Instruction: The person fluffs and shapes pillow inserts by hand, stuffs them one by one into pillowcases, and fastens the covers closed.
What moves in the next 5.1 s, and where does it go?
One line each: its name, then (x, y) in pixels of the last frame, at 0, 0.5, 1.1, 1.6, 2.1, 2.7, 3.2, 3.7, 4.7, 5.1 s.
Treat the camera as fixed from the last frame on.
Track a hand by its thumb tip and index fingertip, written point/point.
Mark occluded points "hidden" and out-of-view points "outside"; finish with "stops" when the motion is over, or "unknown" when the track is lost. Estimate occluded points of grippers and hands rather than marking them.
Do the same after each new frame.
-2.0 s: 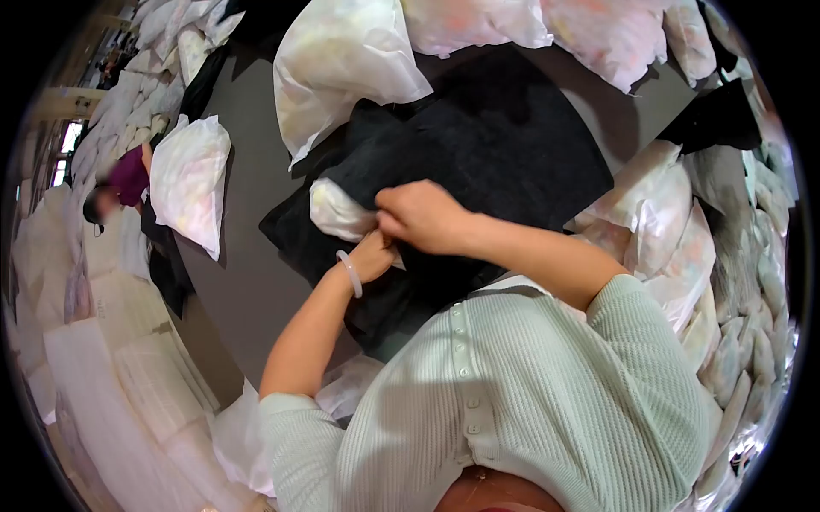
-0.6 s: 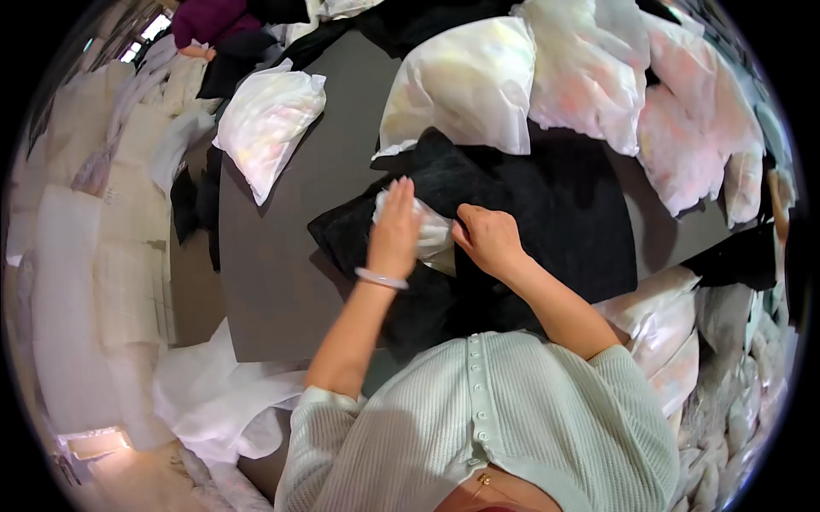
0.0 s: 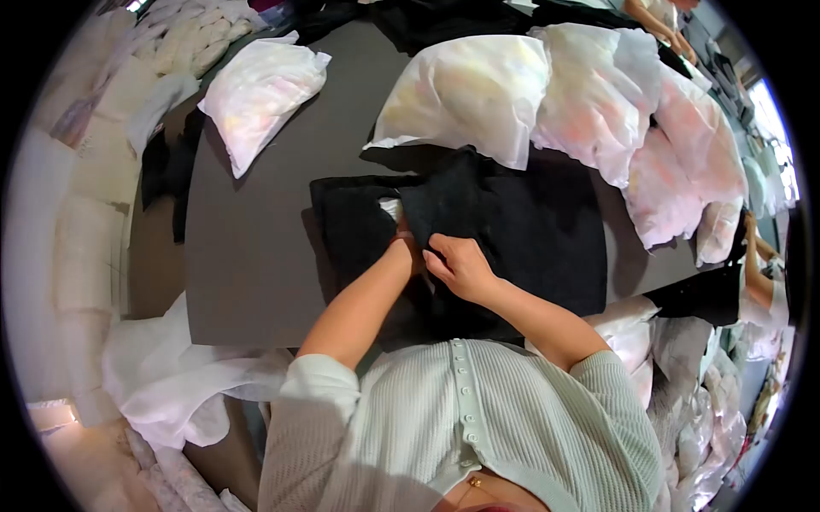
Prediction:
white pillow insert: (397, 215) (415, 229) (409, 219) (401, 235) (390, 237) (398, 232) (395, 237) hidden hidden hidden
left hand: (436, 237)/(436, 213) (440, 247)/(443, 225) (446, 216)/(450, 193) (443, 244)/(441, 221) (419, 266)/(422, 245) (451, 246)/(446, 217) (387, 277)/(392, 273) (441, 280)/(444, 276) (428, 259)/(425, 251) (414, 263)/(418, 252)
right hand: (426, 255)/(442, 256) (471, 166)/(466, 180) (447, 212)/(457, 201) (447, 210)/(451, 198) (428, 244)/(425, 227) (454, 194)/(466, 188) (404, 259)/(393, 233) (430, 272)/(417, 269) (440, 225)/(447, 230) (415, 262)/(425, 260)

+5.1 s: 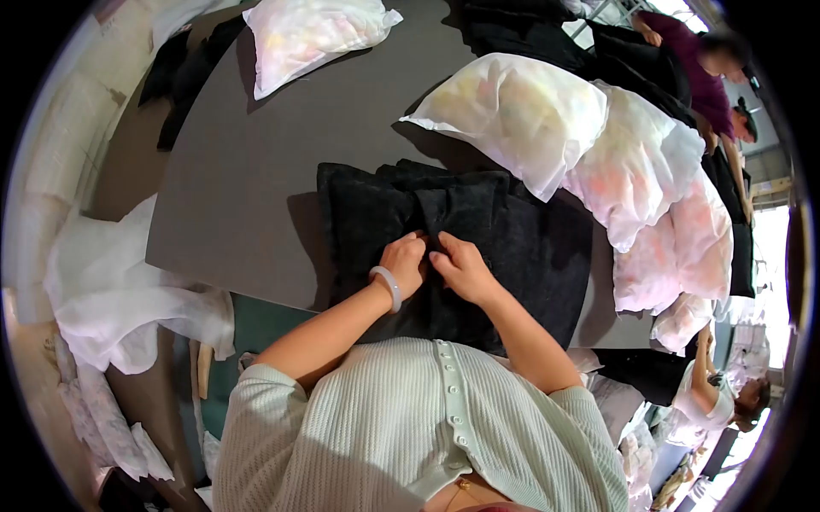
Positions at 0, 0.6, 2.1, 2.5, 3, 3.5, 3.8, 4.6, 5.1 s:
black pillowcase: (420, 250) (417, 252) (421, 256) (420, 259) (423, 269) (421, 266) (428, 262) (433, 261) (429, 268)
left hand: (423, 253)/(429, 244) (411, 191)/(408, 189) (427, 195)/(419, 194) (445, 234)/(439, 231) (440, 258)/(437, 255) (441, 284)/(439, 283) (444, 285)/(443, 286) (435, 324)/(439, 316) (443, 320)/(449, 316)
right hand: (430, 254)/(439, 255) (433, 265)/(438, 256) (450, 258)/(449, 249) (452, 263)/(451, 255) (442, 232)/(455, 245) (450, 264)/(463, 269) (442, 310)/(461, 310) (473, 314)/(477, 332) (455, 333)/(459, 337)

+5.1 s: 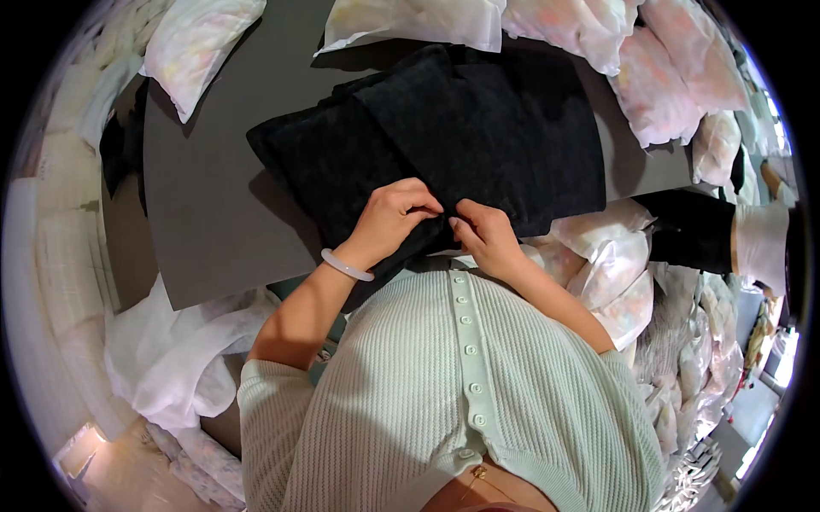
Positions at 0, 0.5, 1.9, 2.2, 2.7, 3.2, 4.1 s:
black pillowcase: (388, 166) (389, 162) (375, 177) (386, 184) (396, 182) stops
left hand: (430, 214)/(436, 207) (430, 217)/(437, 212) (428, 227)/(421, 205) (431, 225)/(424, 205) (429, 224)/(427, 210) (443, 228)/(438, 220) (445, 230)/(438, 228)
right hand: (452, 222)/(462, 226) (453, 209)/(464, 220) (378, 153)/(413, 137) (377, 148)/(411, 144) (379, 144)/(411, 145) (384, 134)/(400, 138) (445, 205)/(461, 203)

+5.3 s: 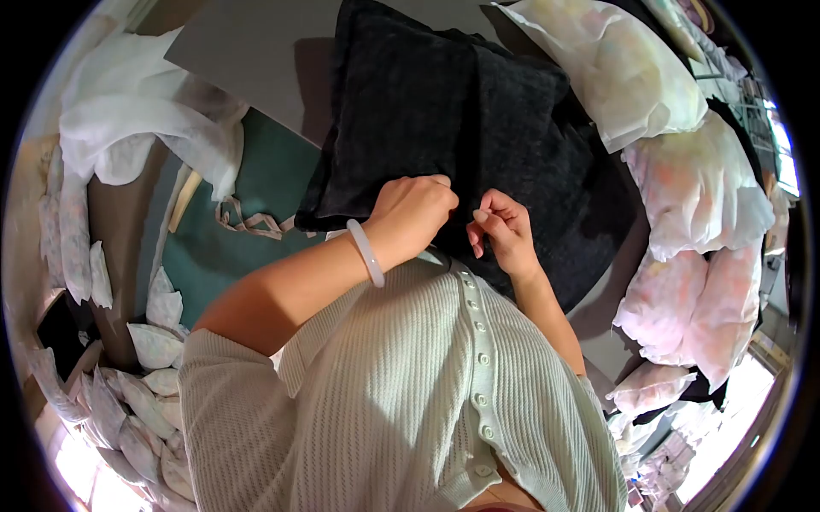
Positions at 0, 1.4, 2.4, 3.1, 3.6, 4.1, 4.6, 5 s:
black pillowcase: (442, 138) (457, 128) (455, 131) (451, 133) (450, 131) (453, 140) (443, 145) (456, 143)
left hand: (442, 214)/(439, 215) (446, 221)/(450, 215) (449, 221)/(444, 214) (445, 221)/(437, 228) (444, 214)/(439, 214) (450, 207)/(461, 200) (441, 235)/(437, 216) (459, 220)/(456, 203)
right hand: (475, 211)/(482, 223) (491, 202)/(496, 217) (484, 210)/(490, 225) (483, 207)/(487, 221) (482, 199)/(486, 217) (479, 199)/(482, 214) (462, 159)/(472, 172) (474, 163)/(479, 182)

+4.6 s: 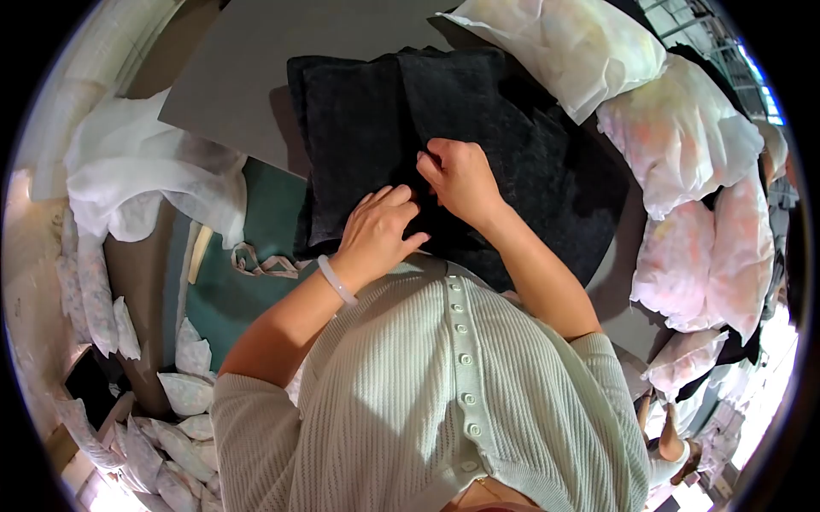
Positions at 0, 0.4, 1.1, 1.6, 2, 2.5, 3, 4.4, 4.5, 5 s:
black pillowcase: (402, 151) (413, 147) (406, 141) (411, 140) (379, 113) (369, 117) (359, 94) (355, 89) (354, 92) (359, 108)
left hand: (419, 234)/(411, 217) (432, 216)/(424, 201) (441, 153)/(449, 111) (325, 80)/(299, 79) (278, 143)/(290, 127) (287, 117)/(282, 121) (369, 120)/(368, 73) (362, 78)/(338, 41) (362, 75)/(337, 41) (368, 72)/(357, 36)
right hand: (421, 159)/(435, 170) (434, 161)/(444, 178) (414, 242)/(402, 216) (490, 137)/(500, 127) (485, 153)/(481, 125) (461, 150)/(467, 161) (376, 134)/(392, 81) (371, 84)/(389, 47) (371, 78)/(387, 43) (378, 161)/(390, 116)

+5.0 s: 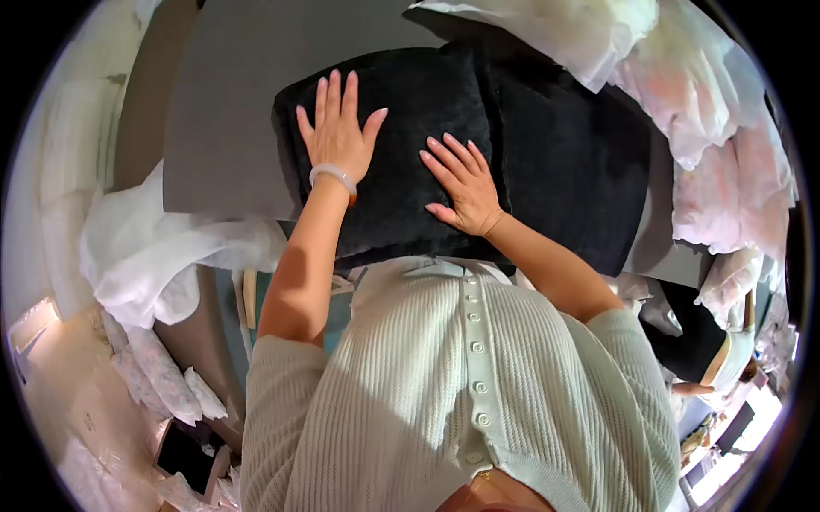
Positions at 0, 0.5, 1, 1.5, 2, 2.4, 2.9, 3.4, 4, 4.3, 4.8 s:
black pillowcase: (391, 156) (406, 149) (428, 137) (586, 229) (616, 379) (647, 429) (706, 403) hidden hidden hidden hidden
white pillow insert: (564, 23) (564, 23) (564, 23) (564, 23) (564, 23) (564, 23) (564, 23) (564, 23) (564, 23) (564, 23) outside
left hand: (381, 111)/(352, 74) (451, 143)/(415, 94) (349, 170)/(300, 165) (518, 187)/(514, 132) (620, 271)/(629, 257) (585, 224)/(594, 204) (581, 223)/(595, 203) (588, 240)/(604, 213) (395, 190)/(374, 167) (402, 179)/(380, 166) (345, 200)/(320, 187)
right hand: (429, 203)/(425, 154) (551, 154)/(558, 128) (464, 146)/(505, 125) (578, 300)/(578, 271) (588, 403)/(586, 393) (632, 439)/(631, 434) (659, 398)/(659, 392) (631, 321)/(625, 318) (557, 203)/(575, 184) (605, 119)/(619, 110) (588, 35)/(577, 17)

